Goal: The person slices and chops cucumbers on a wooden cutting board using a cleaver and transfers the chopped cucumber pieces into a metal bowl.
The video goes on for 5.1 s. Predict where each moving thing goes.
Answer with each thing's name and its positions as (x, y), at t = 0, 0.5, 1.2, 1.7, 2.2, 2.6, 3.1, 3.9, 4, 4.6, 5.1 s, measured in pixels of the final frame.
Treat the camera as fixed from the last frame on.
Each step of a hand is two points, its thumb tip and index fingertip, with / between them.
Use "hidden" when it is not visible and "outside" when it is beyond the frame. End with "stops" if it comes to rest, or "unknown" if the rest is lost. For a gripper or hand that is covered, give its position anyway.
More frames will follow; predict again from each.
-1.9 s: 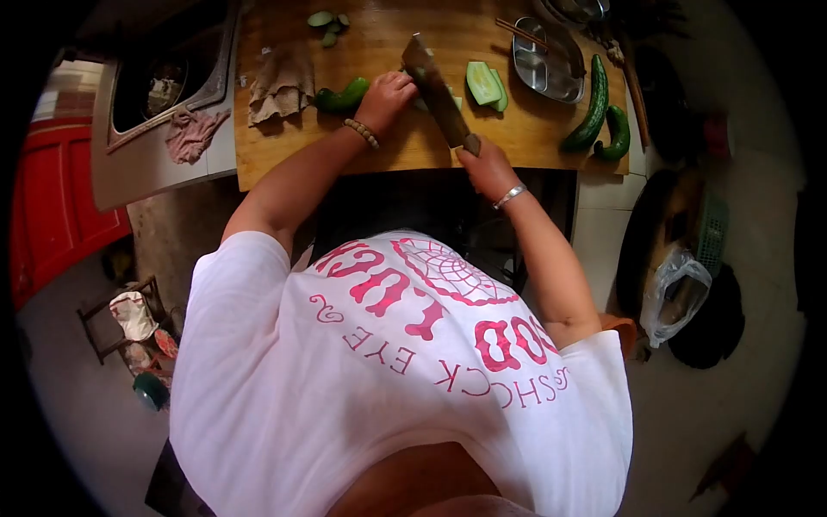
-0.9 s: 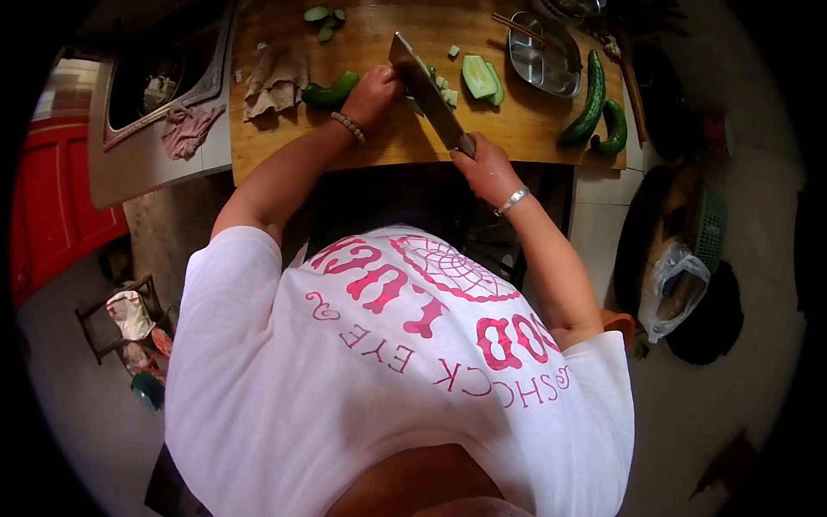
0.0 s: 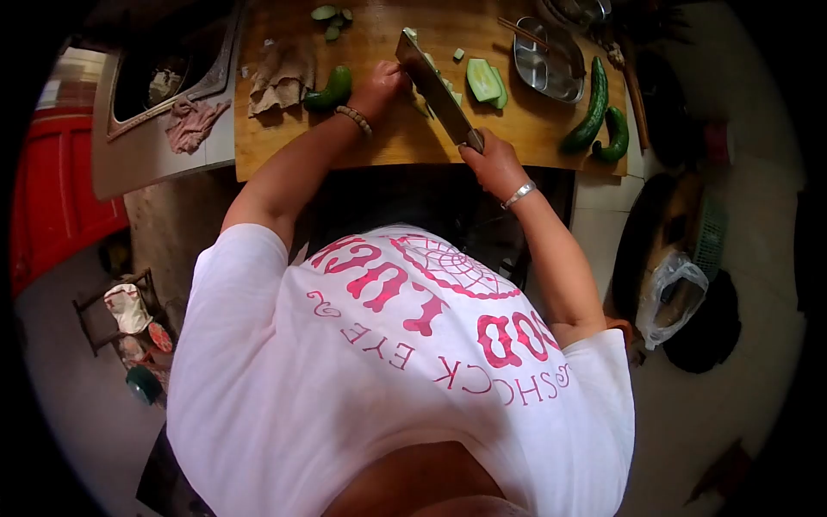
steel cleaver: (435, 93) (439, 89) (447, 91) (470, 113) (489, 145) (473, 123) (456, 114) stops
round metal bowl: (579, 8) (579, 8) (579, 8) (579, 8) (579, 8) (579, 8) outside (281, 251) (254, 270) outside outside
bunch of cut cucumber pieces: (419, 93) (416, 96) (411, 87) (444, 88) (470, 133) (447, 115) (442, 107) stops
left hand: (396, 89)/(403, 84) (397, 85)/(402, 81) (394, 82)/(401, 74) (359, 14)/(360, 9) (394, 71)/(402, 52) (401, 126)/(392, 107) (405, 120)/(394, 106) (383, 123)/(380, 114) (385, 126)/(378, 113) (226, 275)/(231, 260) (307, 207)/(301, 192)
right hand: (462, 152)/(474, 149) (463, 148)/(472, 147) (465, 151)/(469, 153) (492, 179)/(506, 171) (518, 192)/(525, 173) (500, 165)/(508, 145) (595, 12)/(585, 17) (336, 205)/(328, 208) (302, 224)/(299, 223) (445, 6)/(441, 5) (501, 89)/(504, 86)

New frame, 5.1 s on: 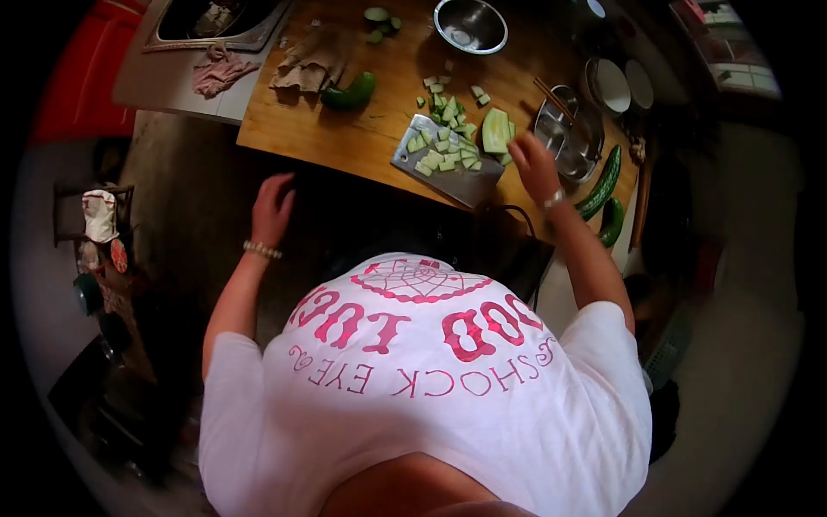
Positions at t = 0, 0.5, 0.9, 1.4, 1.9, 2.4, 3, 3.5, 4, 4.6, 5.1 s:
steel cleaver: (450, 164) (462, 173) (501, 137) (515, 65) (508, 63) (497, 88) (499, 216) (466, 210) (461, 186) (441, 178) (458, 159)
bunch of cut cucumber pieces: (445, 150) (447, 156) (484, 116) (500, 46) (471, 8) (469, 30) stops
left hand: (289, 193)/(288, 177) (421, 175)/(425, 134) (448, 131)/(460, 87) (477, 31)/(470, 9) (514, 52)/(521, 44) (494, 12)/(492, 5) (479, 104)/(494, 95) (455, 102)/(467, 94) (453, 78)/(462, 68) (466, 142)/(470, 126) (488, 132)/(490, 94)
right hand: (509, 148)/(513, 145) (486, 231)/(496, 214) (509, 218)/(524, 199) (523, 129)/(537, 118) (504, 114)/(520, 103) (509, 186)/(529, 173) (487, 278)/(478, 285) (442, 258)/(432, 263) (420, 225)/(413, 229) (401, 213)/(394, 220) (425, 209)/(423, 218)

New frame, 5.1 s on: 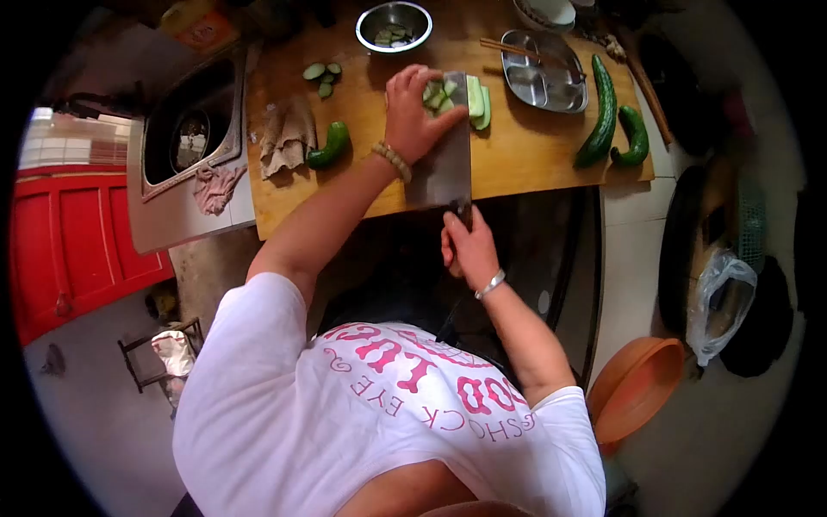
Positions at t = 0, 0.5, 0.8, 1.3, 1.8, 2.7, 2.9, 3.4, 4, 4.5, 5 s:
steel cleaver: (442, 149) (441, 63) (449, 73) (457, 114) (455, 176) (445, 180) (449, 155) (453, 59) (560, 109) (521, 113) (489, 103)
pale cucumber slab: (474, 97) (474, 97) (474, 97) (474, 97) (474, 97) (474, 97) (474, 97) (474, 97) (474, 97) (471, 104) (430, 117)
left hand: (460, 110)/(439, 76) (389, 4)/(384, 5) outside (351, 13)/(348, 10) (383, 89)/(387, 85) (417, 140)/(422, 129) (414, 106)/(422, 96) (375, 12)/(374, 3) (447, 84)/(431, 53) (468, 104)/(448, 99) (418, 107)/(411, 114)
right hand: (445, 213)/(450, 223) (452, 123)/(457, 135) (464, 131)/(467, 145) (480, 181)/(486, 194) (470, 235)/(473, 243) (457, 241)/(459, 248) (465, 226)/(469, 234) (474, 114)/(478, 128) (570, 198)/(579, 193) (559, 179)/(565, 174) (536, 163)/(543, 161)

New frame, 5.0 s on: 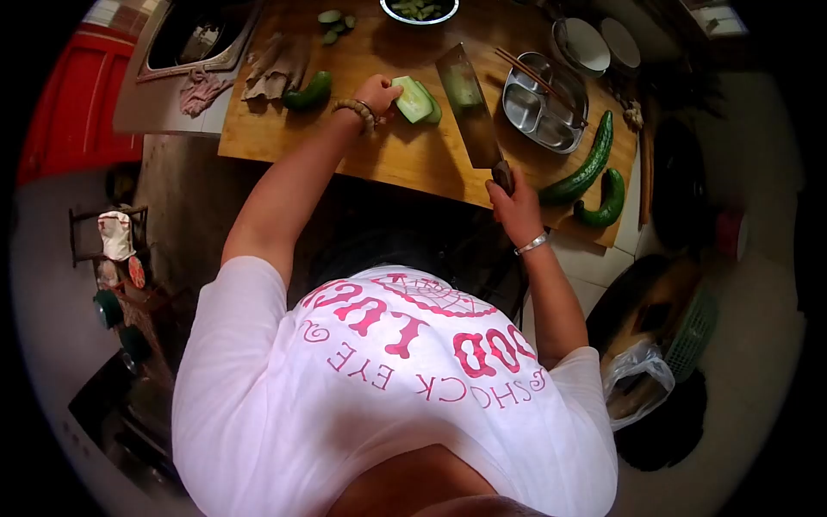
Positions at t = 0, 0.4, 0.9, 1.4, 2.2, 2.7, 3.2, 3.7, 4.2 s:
steel cleaver: (469, 109) (466, 109) (448, 116) (441, 110) (451, 126) (413, 118) (439, 103) (494, 122) (460, 105)
pale cucumber slab: (411, 100) (389, 90) (368, 95) (368, 95) (387, 108) (393, 115) (401, 110) (424, 115) (429, 109)
green cucumber slab: (432, 109) (432, 109) (424, 102) (423, 98) (404, 90) (404, 90) (404, 90) (432, 101) (422, 91)
left hand: (406, 86)/(397, 90) (382, 77)/(377, 79) (409, 112)/(413, 99) (410, 110)/(415, 100) (373, 129)/(381, 116) (380, 126)/(395, 116) (381, 130)/(392, 119) (404, 127)/(453, 101) (427, 120)/(422, 82)
right hand: (487, 182)/(497, 183) (485, 180)/(496, 182) (486, 172)/(502, 162) (478, 163)/(493, 152) (486, 185)/(500, 179) (446, 183)/(466, 176) (462, 178)/(476, 176) (500, 196)/(510, 196) (475, 171)/(492, 171)

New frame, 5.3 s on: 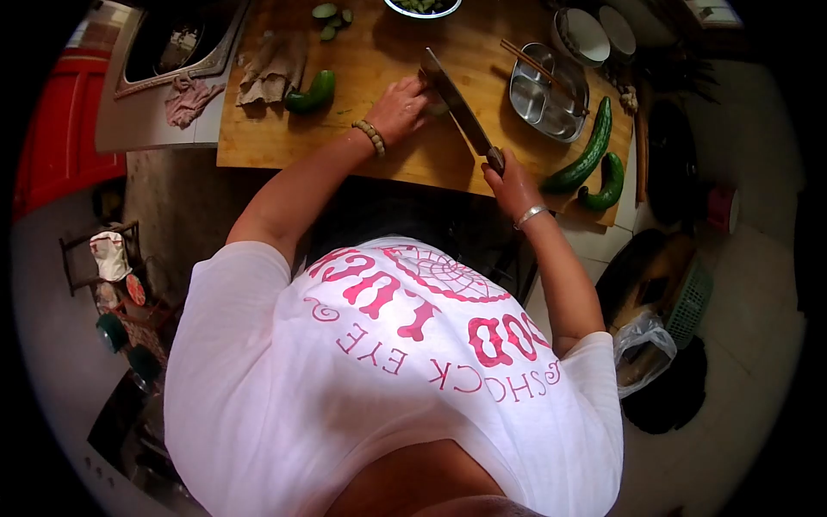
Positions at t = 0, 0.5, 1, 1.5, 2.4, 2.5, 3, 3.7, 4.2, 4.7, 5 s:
steel cleaver: (456, 103) (461, 107) (461, 109) (452, 115) (447, 111) (452, 110) (448, 113) (440, 116) stops
pale cucumber slab: (435, 106) (436, 107) (434, 107) (430, 112) (426, 114) (426, 114) (425, 114) (419, 115) stops
left hand: (430, 116)/(437, 97) (428, 117)/(433, 99) (427, 118)/(432, 101) (426, 120)/(427, 105) (420, 120)/(421, 105) (420, 121)/(421, 105) (417, 125)/(422, 109) (416, 123)/(418, 109) (410, 123)/(414, 109) stops
right hand: (483, 166)/(498, 162) (485, 168)/(499, 163) (489, 173)/(504, 169) (482, 179)/(498, 170) (470, 172)/(485, 166) (476, 171)/(490, 167) (478, 182)/(492, 176) (465, 177)/(481, 173) (464, 178)/(478, 174) (460, 178)/(474, 173) (468, 186)/(483, 179)

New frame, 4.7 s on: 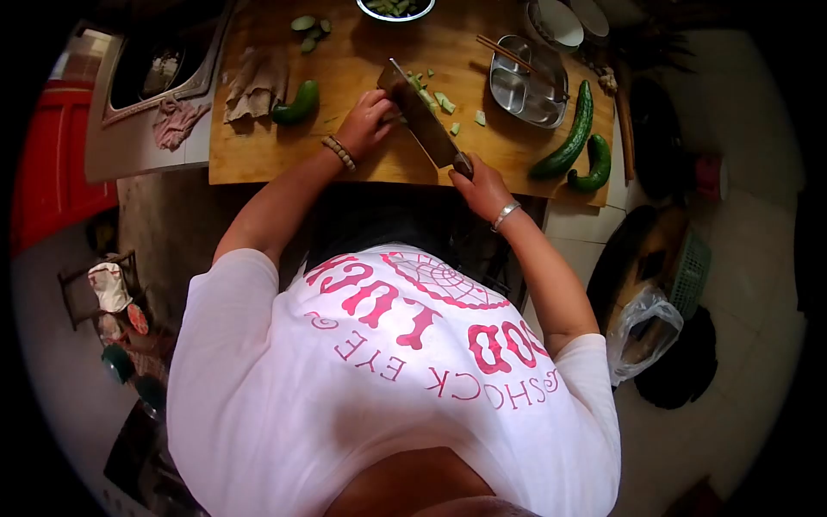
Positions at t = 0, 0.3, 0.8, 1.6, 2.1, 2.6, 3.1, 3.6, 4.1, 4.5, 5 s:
steel cleaver: (419, 115) (423, 113) (421, 115) (419, 120) (412, 122) (409, 120) (405, 124) (435, 106) (453, 35) (429, 18) (429, 24)
pale cucumber slab: (398, 118) (401, 118) (396, 125) (397, 128) (394, 125) (423, 103) (423, 103) (423, 97) (431, 28) (421, 13) (420, 3)
left hand: (393, 121)/(394, 109) (393, 123)/(395, 112) (386, 128)/(390, 118) (389, 127)/(390, 119) (382, 125)/(383, 116) (373, 125)/(381, 117) (372, 122)/(376, 116) (368, 89)/(367, 81) (439, 42)/outside (426, 18)/(431, 3) (422, 1)/outside
right hand: (450, 173)/(463, 166) (459, 179)/(473, 171) (453, 175)/(466, 168) (452, 187)/(467, 179) (448, 187)/(461, 179) (441, 184)/(454, 177) (436, 184)/(448, 176) (475, 178)/(491, 161) (458, 92)/(477, 79) (441, 67)/(456, 54) (448, 79)/(462, 62)

